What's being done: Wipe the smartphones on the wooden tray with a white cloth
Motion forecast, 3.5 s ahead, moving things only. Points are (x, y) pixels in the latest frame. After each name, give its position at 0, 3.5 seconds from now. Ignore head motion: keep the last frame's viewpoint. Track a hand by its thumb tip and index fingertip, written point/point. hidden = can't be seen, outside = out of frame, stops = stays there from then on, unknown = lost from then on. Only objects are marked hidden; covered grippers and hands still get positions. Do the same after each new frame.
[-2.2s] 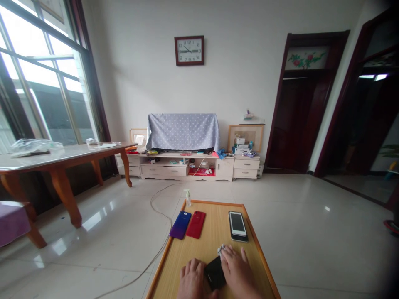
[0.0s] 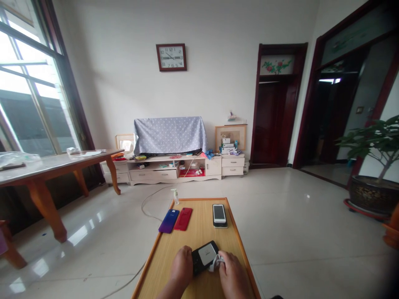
black smartphone: (204, 257) (200, 248)
white cloth: (216, 262) (189, 253)
left hand: (190, 250)/(193, 255) (186, 262)/(180, 242)
right hand: (225, 263)/(218, 253) (189, 261)/(184, 254)

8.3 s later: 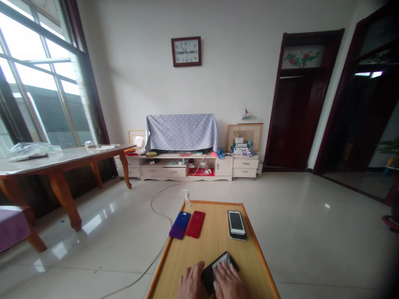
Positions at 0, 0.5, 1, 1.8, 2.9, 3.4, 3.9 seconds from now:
white cloth: (220, 263) hidden hidden (223, 254) (243, 278) (244, 284) (250, 290)
left hand: (209, 298)/(204, 266) (205, 290)/(203, 264) (208, 296)/(204, 267) outside/(207, 274) outside/(209, 275) (216, 290)/(214, 286) unknown

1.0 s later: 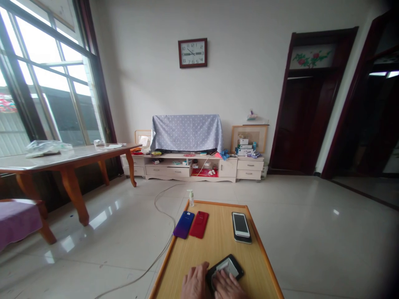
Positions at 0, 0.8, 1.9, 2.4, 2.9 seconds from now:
white cloth: hidden (228, 255) (248, 280) (250, 286) (256, 293)
left hand: (212, 296)/(208, 267) outside/(212, 273) outside/(214, 275) (222, 290)/(219, 286) unknown

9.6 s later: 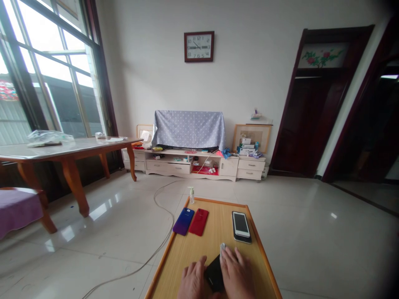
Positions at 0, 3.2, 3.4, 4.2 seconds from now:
white cloth: (223, 249) hidden (230, 255) hidden

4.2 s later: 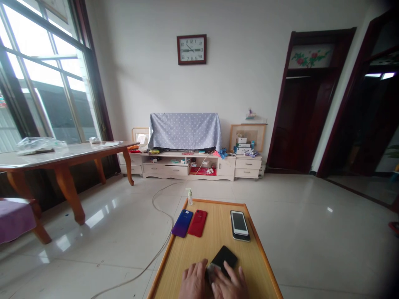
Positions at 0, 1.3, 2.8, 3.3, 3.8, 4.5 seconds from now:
white cloth: hidden (208, 262) (218, 276) (222, 271) (221, 267) (225, 262)
left hand: (210, 290)/(207, 263) (206, 282)/(207, 261) (214, 296)/(208, 264) stops

